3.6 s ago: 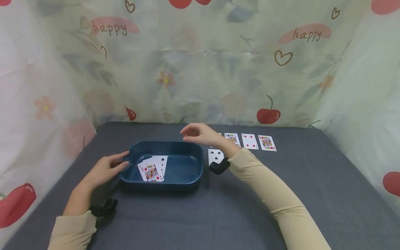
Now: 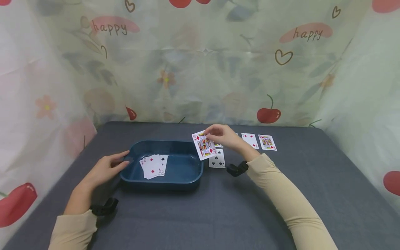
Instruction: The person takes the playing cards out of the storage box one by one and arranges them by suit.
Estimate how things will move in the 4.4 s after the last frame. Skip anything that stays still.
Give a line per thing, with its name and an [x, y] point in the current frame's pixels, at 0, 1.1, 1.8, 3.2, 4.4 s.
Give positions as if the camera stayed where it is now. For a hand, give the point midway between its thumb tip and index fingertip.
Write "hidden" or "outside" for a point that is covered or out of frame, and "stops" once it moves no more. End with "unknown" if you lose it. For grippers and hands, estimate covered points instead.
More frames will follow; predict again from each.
queen of diamonds playing card: [204, 144] [254, 156] [256, 159] stops
right hand: [205, 136] [255, 148] [256, 151] [172, 142] [154, 161]

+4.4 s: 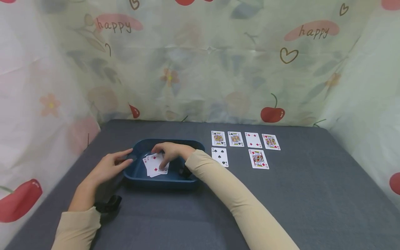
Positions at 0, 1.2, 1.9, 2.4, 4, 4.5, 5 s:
two of diamonds playing card: [154, 165] [156, 166] [175, 143] [208, 139] [265, 181] stops
right hand: [157, 159] [157, 159] [175, 131] [208, 129] [265, 171] [265, 174] [261, 171]

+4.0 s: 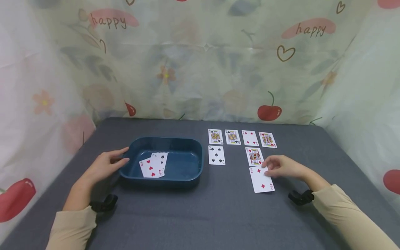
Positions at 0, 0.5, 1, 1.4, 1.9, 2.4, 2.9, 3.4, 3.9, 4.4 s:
three of hearts playing card: [151, 168] [151, 168] [151, 168] [151, 168] [151, 168] [151, 168] [151, 168] [150, 167] [150, 166] [158, 149]
right hand: [262, 169] [262, 172] [258, 169] [229, 154] [186, 145] [163, 144] [153, 153] [151, 161] [152, 155] [159, 136]

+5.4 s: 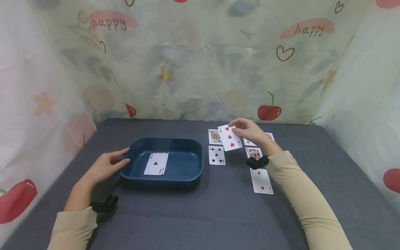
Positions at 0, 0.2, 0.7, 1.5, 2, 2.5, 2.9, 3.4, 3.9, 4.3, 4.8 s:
three of hearts playing card: [230, 137] [247, 139] [273, 149] [276, 157] stops
right hand: [230, 128] [247, 130] [271, 140] [273, 150] [274, 151] [269, 145] [232, 136] [180, 138] [159, 144] [155, 153] [157, 160]

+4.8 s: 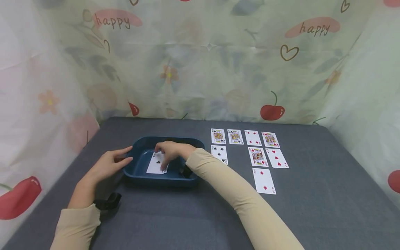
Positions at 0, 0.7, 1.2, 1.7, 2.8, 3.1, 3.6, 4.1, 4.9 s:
ace of clubs playing card: [158, 162] [159, 164] [159, 166] [157, 159] [200, 140] [214, 141] [238, 147] [240, 154] [241, 156]
right hand: [159, 159] [161, 161] [162, 162] [159, 148] [201, 132] [215, 134] [237, 142] [239, 148] [239, 148]

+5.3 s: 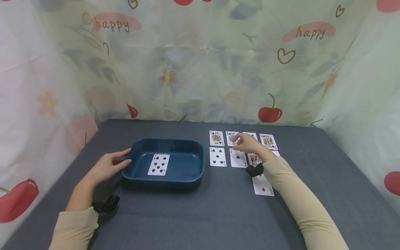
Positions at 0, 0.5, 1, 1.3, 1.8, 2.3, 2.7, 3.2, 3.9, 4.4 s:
eight of spades playing card: [159, 165] [159, 165] [159, 165] [159, 165] [158, 165] [158, 168] [156, 164] [168, 148] [213, 143] [224, 159]
right hand: [232, 144] [197, 139] [165, 146] [159, 153] [159, 162] [159, 161] [155, 151] [168, 136] [211, 133] [222, 148]

